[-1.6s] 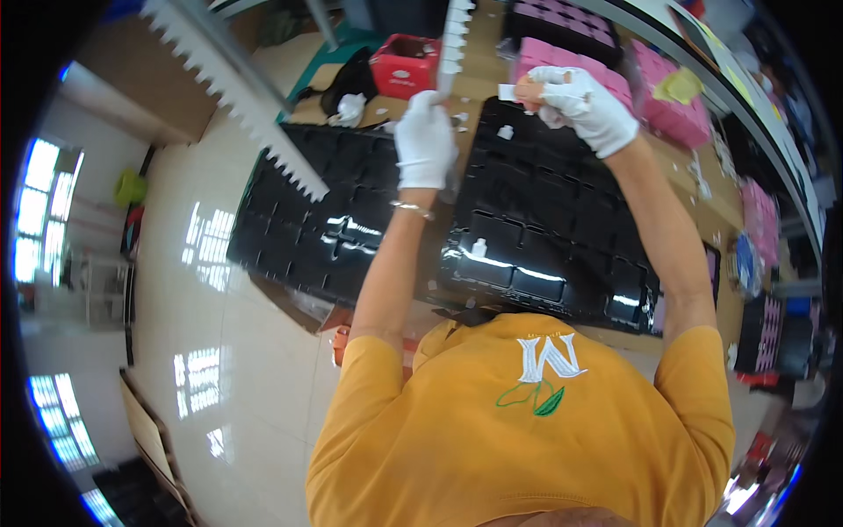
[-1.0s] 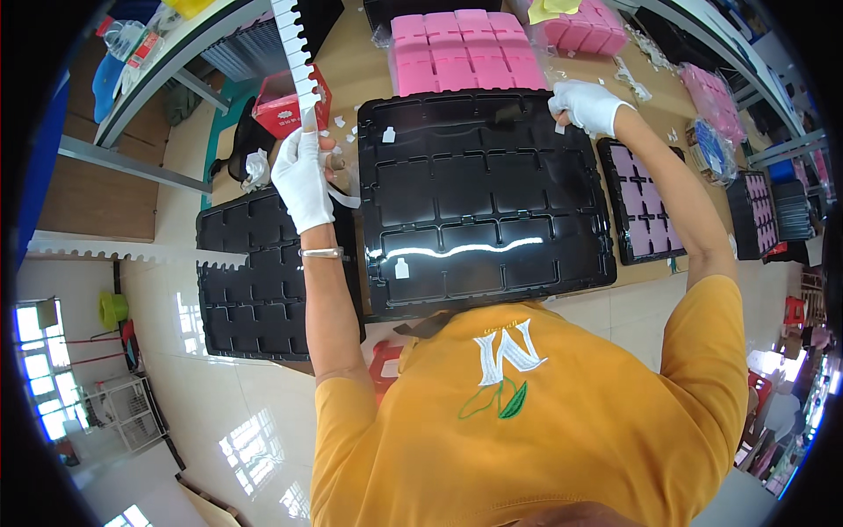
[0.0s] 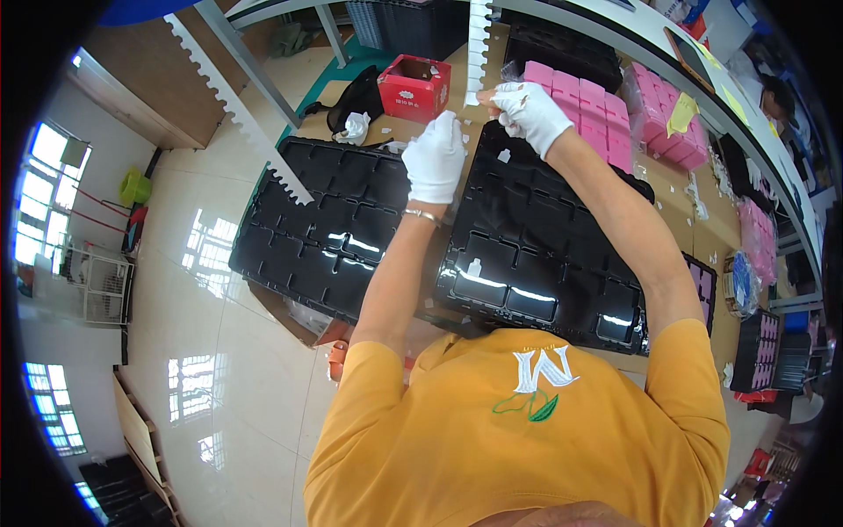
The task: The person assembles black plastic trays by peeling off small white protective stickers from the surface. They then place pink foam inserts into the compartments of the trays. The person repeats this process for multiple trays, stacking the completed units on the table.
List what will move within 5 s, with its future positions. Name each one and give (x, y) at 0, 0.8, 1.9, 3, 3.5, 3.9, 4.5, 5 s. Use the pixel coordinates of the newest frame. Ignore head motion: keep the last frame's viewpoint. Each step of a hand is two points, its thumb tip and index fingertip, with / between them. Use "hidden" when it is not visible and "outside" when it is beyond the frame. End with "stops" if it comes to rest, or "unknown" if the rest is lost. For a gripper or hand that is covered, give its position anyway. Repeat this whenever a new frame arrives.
small white sticker tab: (472, 97) (625, 313) stops
small white sticker tab: (474, 267) (474, 267) (471, 265) (475, 268) (476, 269) (476, 270) (485, 242) (475, 282)
white notched sticker strip: (477, 50) (535, 143) stops
left hand: (455, 125)/(448, 116) (389, 215)/(377, 195) (458, 244)/(425, 203) (455, 266)/(460, 251) (454, 263)/(459, 252) (449, 266)/(459, 259) (447, 246)/(453, 241) (445, 271)/(449, 267)
right hand: (474, 95)/(483, 101) (626, 309)/(632, 306) (622, 314)/(635, 314) (636, 304)/(646, 309) (632, 303)/(642, 306) (634, 304)/(644, 310) stops

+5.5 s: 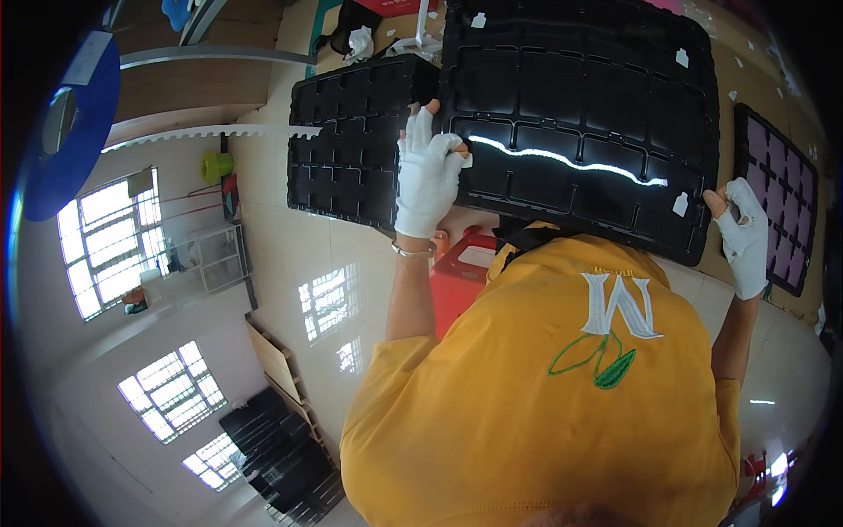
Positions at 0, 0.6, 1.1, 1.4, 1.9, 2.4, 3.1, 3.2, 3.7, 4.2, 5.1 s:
small white sticker tab: (466, 161) (470, 159) (468, 158) (466, 156) (465, 162) (467, 162) (435, 184) (428, 175) (473, 160) (483, 153) (484, 151)
left hand: (460, 154)/(456, 138) (470, 152)/(422, 102) (472, 153)/(406, 122) (455, 161)/(454, 144) (457, 161)/(457, 143) (455, 158)/(459, 147) (421, 188)/(422, 176) (410, 179)/(411, 171) (459, 156)/(462, 149) (478, 144)/(423, 99) (507, 184)/(488, 161)
right hand: (708, 195)/(723, 206) (703, 191)/(719, 202) (707, 192)/(723, 202) (713, 190)/(728, 203) (713, 193)/(727, 202) (711, 191)/(726, 203) (721, 211)/(735, 225) (717, 202)/(732, 214) (713, 193)/(729, 207) (683, 159)/(705, 166) (487, 134)/(492, 136)

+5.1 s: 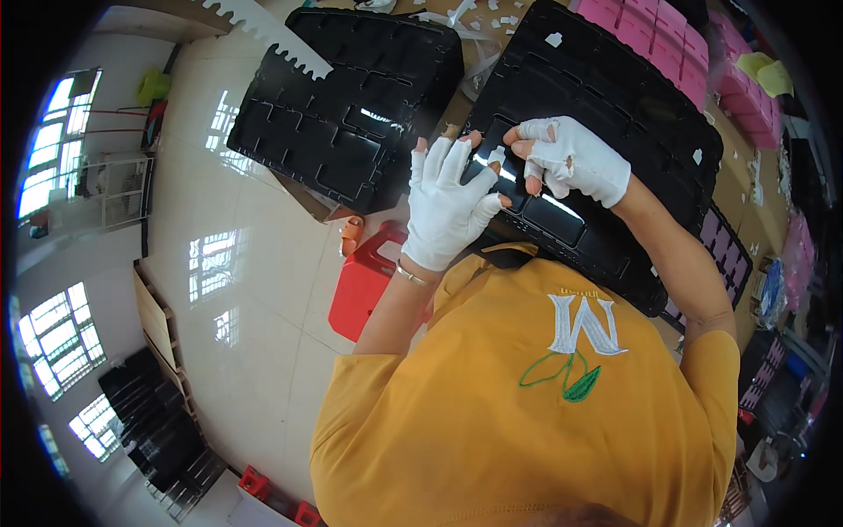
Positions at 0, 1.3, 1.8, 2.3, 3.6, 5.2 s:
small white sticker tab: (497, 157) (516, 160) (533, 86) hidden hidden hidden
left hand: (507, 197)/(495, 168) (473, 194)/(469, 164) (436, 149)/(432, 123) (507, 56)/(539, 46) (540, 62)/(559, 54) (531, 32)/(537, 28)
right hand: (516, 144)/(505, 145) (529, 169)/(528, 160) (549, 99)/(554, 100) (579, 53)/(574, 53) (589, 57)/(577, 47) (701, 191)/(694, 183)

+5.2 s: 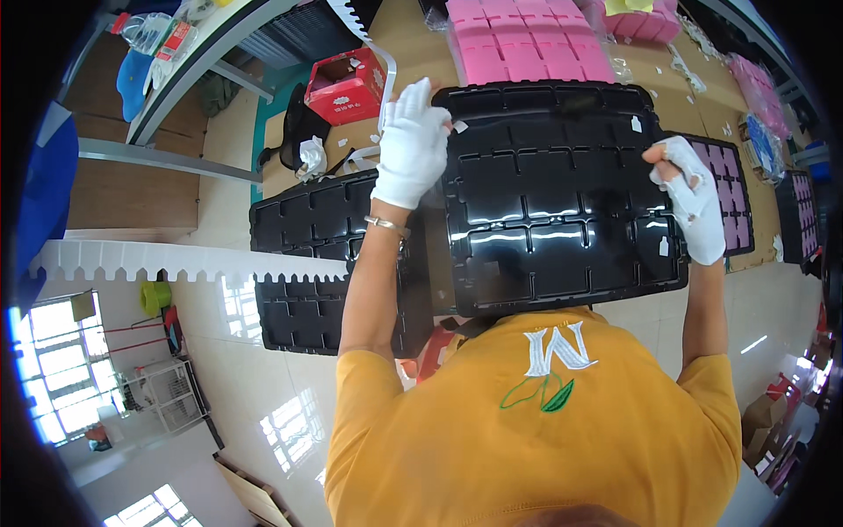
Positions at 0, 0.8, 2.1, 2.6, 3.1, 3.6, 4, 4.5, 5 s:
small white sticker tab: (460, 126) (472, 119) (478, 120) (475, 117) (477, 119) (474, 118) (474, 120) hidden hidden
left hand: (448, 125)/(449, 118) (460, 113)/(461, 109) (472, 113)/(470, 106) (469, 106)/(455, 92) (477, 116)/(451, 95) (463, 112)/(460, 108) (461, 108)/(458, 105) (395, 126)/(394, 117) (584, 105)/(582, 95)
right hand: (657, 160)/(648, 157) (533, 145)/(508, 125) (523, 148)/(487, 123) (513, 145)/(490, 129) (559, 176)/(539, 161) (618, 191)/(596, 168) (614, 194)/(592, 174) (644, 216)/(628, 191) (696, 218)/(690, 195)

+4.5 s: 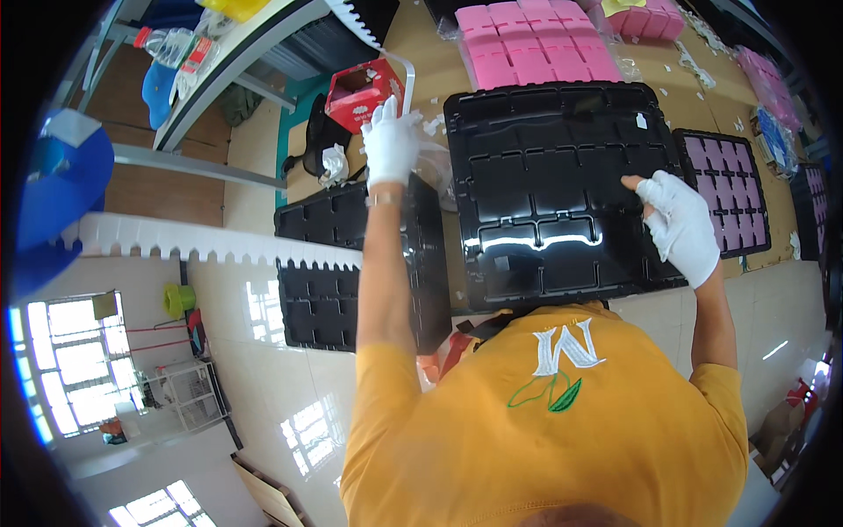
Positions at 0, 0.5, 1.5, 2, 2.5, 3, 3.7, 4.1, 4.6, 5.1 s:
left hand: (413, 131)/(412, 122) (591, 104)/(589, 95) (619, 123)/(615, 120) (617, 123)/(614, 118) (615, 115)/(611, 112) (612, 116)/(614, 114) (651, 237)/(651, 227) (648, 241)/(647, 235) (650, 238)/(650, 235) (652, 235)/(661, 229)
right hand: (653, 210)/(635, 185) (706, 212)/(699, 189) (696, 191)/(691, 176) (693, 191)/(687, 176) (691, 193)/(686, 179) (699, 217)/(695, 203) stops

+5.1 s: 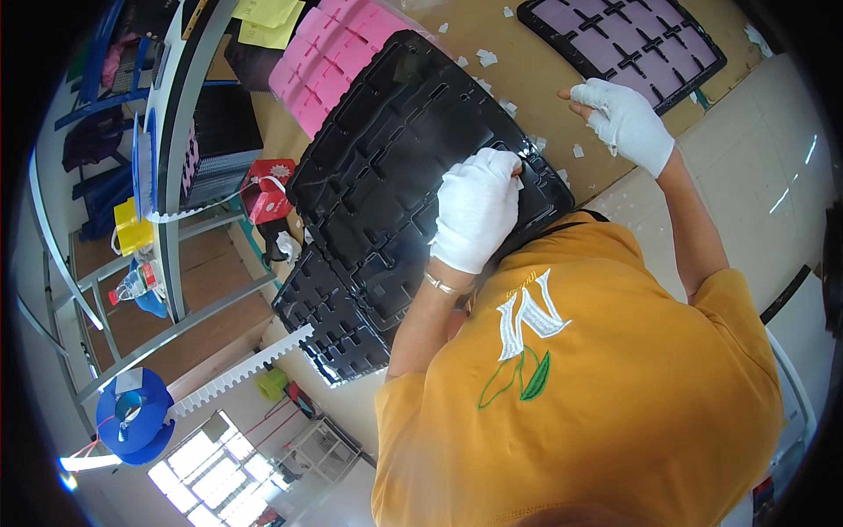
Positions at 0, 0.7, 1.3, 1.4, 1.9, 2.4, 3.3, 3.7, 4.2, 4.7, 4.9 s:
pink foam insert sheet: (335, 57) (335, 57) (335, 57) (335, 57) (335, 57) (335, 57) (335, 64) (312, 75) (288, 61) (322, 134) (356, 177)
left hand: (506, 176)/(513, 164) (509, 197)/(515, 154) (271, 200)/(265, 196) (279, 191)/(271, 187) (333, 131)/(335, 147) (324, 124)/(328, 134) (288, 112)/(269, 113) (270, 106)/(269, 102) (252, 113)/(252, 108) (315, 219)/(301, 218) (343, 270)/(334, 268)
right hand: (579, 105)/(564, 90) (584, 121)/(572, 106) (569, 98)/(552, 83) (549, 74)/(532, 60) (443, 15)/(433, 1) (440, 25)/(431, 13) (307, 83)/(306, 82) (352, 61)/(307, 38) (352, 35)/(315, 10) (427, 75)/(393, 81) (489, 139)/(457, 150)

